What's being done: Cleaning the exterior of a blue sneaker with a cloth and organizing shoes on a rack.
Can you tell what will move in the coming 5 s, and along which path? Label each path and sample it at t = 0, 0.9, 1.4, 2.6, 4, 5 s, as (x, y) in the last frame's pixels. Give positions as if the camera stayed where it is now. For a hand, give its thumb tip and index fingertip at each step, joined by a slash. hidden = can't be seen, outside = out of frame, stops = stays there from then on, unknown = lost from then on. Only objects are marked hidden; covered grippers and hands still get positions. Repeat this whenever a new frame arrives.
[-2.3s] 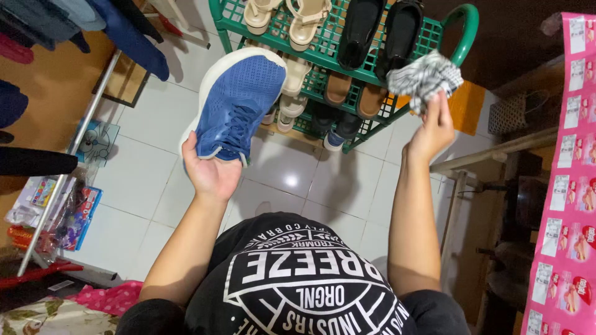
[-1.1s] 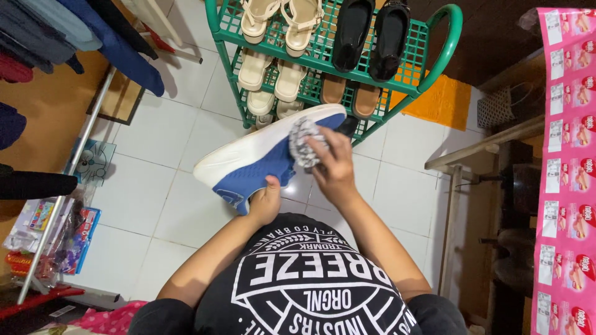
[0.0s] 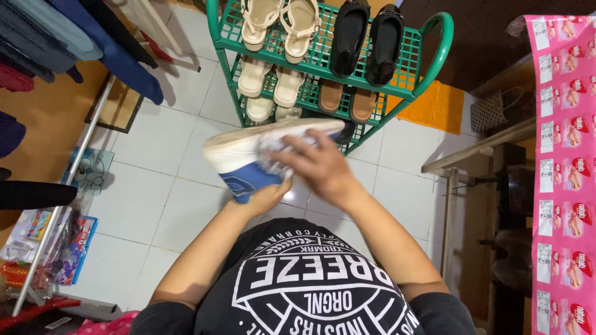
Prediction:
blue sneaker with white sole: (261, 158) (263, 138) (286, 138) (312, 138) (288, 144) (296, 111)
black and white checkered cloth: (277, 151) (353, 98) (358, 101) (298, 142) (339, 121) (311, 142)
left hand: (292, 179)/(291, 157) (258, 155)/(269, 151) (269, 145)/(291, 137) (271, 149)/(295, 139) (251, 157)/(284, 141) (265, 130)/(290, 119)
right hand: (298, 166)/(274, 153) (359, 123)/(351, 95) (365, 126)/(360, 101) (302, 163)/(287, 149) (346, 140)/(334, 122) (309, 163)/(306, 138)

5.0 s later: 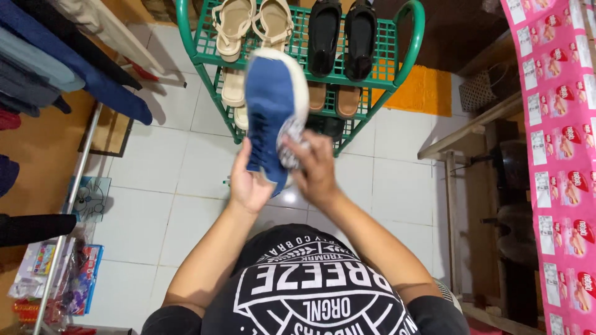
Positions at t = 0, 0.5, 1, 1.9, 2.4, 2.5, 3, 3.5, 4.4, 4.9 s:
blue sneaker with white sole: (274, 116) (275, 101) (251, 77) (309, 22) (327, 39) (330, 40) (330, 20) outside outside outside
black and white checkered cloth: (292, 144) (322, 92) (288, 144) (340, 89) (355, 70) (357, 72) (358, 58) outside outside (297, 50)
left hand: (246, 139)/(269, 125) (249, 125)/(270, 114) (224, 93)/(246, 78) (275, 38)/(303, 22) (294, 40)/(328, 29) (297, 38)/(331, 29) (307, 41)/(323, 32) (299, 32)/outside (275, 26)/(290, 19) outside
right hand: (294, 165)/(285, 141) (326, 121)/(321, 88) (294, 164)/(282, 142) (337, 112)/(335, 87) (350, 80)/(344, 69) (355, 83)/(340, 76) (347, 71)/(335, 58) outside (341, 8)/outside (309, 74)/(294, 43)

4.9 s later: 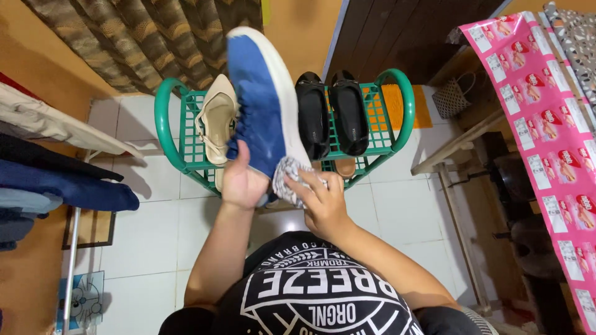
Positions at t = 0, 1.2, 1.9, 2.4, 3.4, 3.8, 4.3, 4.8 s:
blue sneaker with white sole: (265, 110) (300, 120) (276, 115) (238, 107) (284, 125) (240, 111) (263, 116) (295, 141)
black and white checkered cloth: (292, 181) (353, 88) (331, 133) (279, 212) (311, 121) (287, 202) (281, 195) (339, 117)
left hand: (241, 142)/(257, 119) (267, 169)/(288, 144) (202, 159)/(267, 117) (159, 161)/(219, 107) (214, 173)/(284, 137) (172, 165)/(231, 117) (198, 167)/(260, 127) (275, 173)/(283, 166)
right hand: (309, 198)/(288, 178) (351, 128)/(348, 89) (339, 159)/(331, 131) (294, 221)/(276, 213) (322, 150)/(315, 125) (306, 206)/(292, 198) (297, 208)/(281, 199) (344, 152)/(339, 122)

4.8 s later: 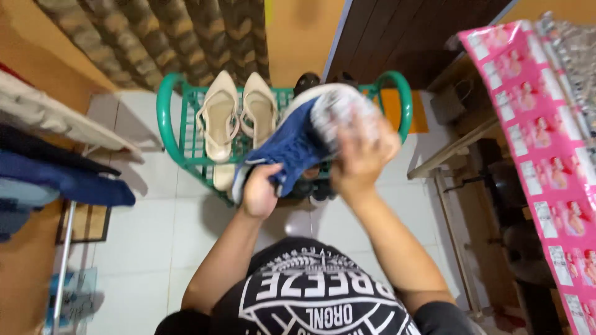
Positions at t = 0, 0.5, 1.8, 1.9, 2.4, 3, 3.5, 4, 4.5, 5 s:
blue sneaker with white sole: (296, 140) (271, 130) (259, 154) (259, 155) (266, 168) (272, 168) (291, 162) (270, 162) (279, 162) (268, 141)
black and white checkered cloth: (341, 116) (299, 179) (327, 140) (326, 143) (306, 154) (294, 157) (260, 198) (348, 133) (306, 161) (361, 149)
left hand: (275, 171)/(283, 164) (229, 141)/(256, 126) (275, 183)/(279, 182) (282, 191)/(283, 185) (294, 191)/(297, 177) (296, 192)/(299, 171) (298, 186)/(298, 173) (292, 184)/(294, 172) (291, 191)/(293, 175) (231, 155)/(255, 132)
right hand: (344, 151)/(340, 121) (317, 195)/(307, 182) (337, 167)/(332, 149) (338, 164)/(331, 146) (327, 169)/(307, 158) (314, 175)/(297, 163) (285, 204)/(272, 195) (354, 158)/(346, 138) (320, 176)/(310, 164) (354, 167)/(362, 144)

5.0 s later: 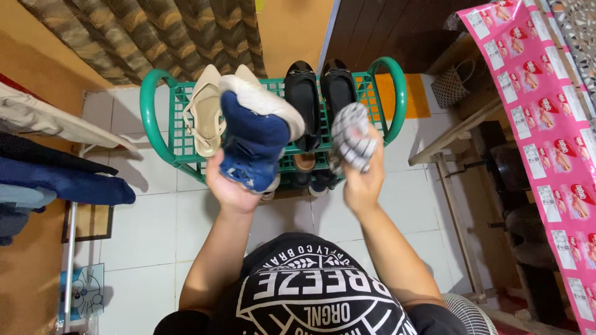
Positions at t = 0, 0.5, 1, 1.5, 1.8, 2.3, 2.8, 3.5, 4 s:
blue sneaker with white sole: (257, 132) (269, 127) (266, 119) (261, 107) (260, 95) (252, 96) (255, 117) (288, 114) (327, 129)
black and white checkered cloth: (353, 136) (287, 186) (310, 166) (327, 151) (332, 136) (315, 156) (324, 192) hidden hidden
left hand: (218, 148)/(242, 123) (230, 144)/(261, 130) (213, 143)/(250, 122) (283, 197)/(288, 165) (281, 163)/(282, 160) (271, 150)/(276, 161) (240, 157)/(233, 119) (293, 189)/(284, 155) (305, 201)/(310, 190)
right hand: (347, 156)/(353, 131) (298, 201)/(286, 189) (323, 164)/(307, 148) (318, 164)/(316, 136) (320, 152)/(327, 131) (311, 181)/(295, 163) (306, 204)/(311, 201) (340, 160)/(310, 155) (352, 188)/(317, 140)

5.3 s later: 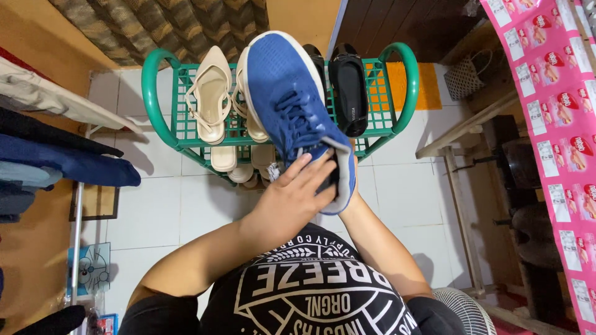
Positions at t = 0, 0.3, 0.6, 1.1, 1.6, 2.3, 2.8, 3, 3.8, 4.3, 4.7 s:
blue sneaker with white sole: (296, 116) (296, 117) (297, 123) (313, 109) (289, 111) (333, 108) (310, 108) (305, 113) (315, 114) (300, 124) (291, 138)
black and white checkered cloth: (274, 172) hidden hidden hidden (333, 164) (333, 134) (304, 155) (371, 93) (312, 167) (295, 156) (323, 132)
left hand: (314, 199)/(329, 182) (305, 189)/(329, 156) (305, 205)/(315, 156) (306, 172)/(296, 159) (266, 154)/(263, 123) (294, 194)/(295, 185) (277, 173)/(282, 168) (281, 173)/(291, 164) (279, 159)/(306, 148) (260, 152)/(294, 139) (272, 164)/(292, 147)
right hand: (343, 141)/(318, 138) (346, 149)/(320, 139) (338, 148)/(312, 140) (345, 170)/(323, 142) (333, 158)/(320, 142) (354, 152)/(340, 136) (325, 164)/(312, 148) (362, 126)/(365, 98) (306, 174)/(321, 165) (312, 171)/(303, 154) (336, 151)/(325, 121)

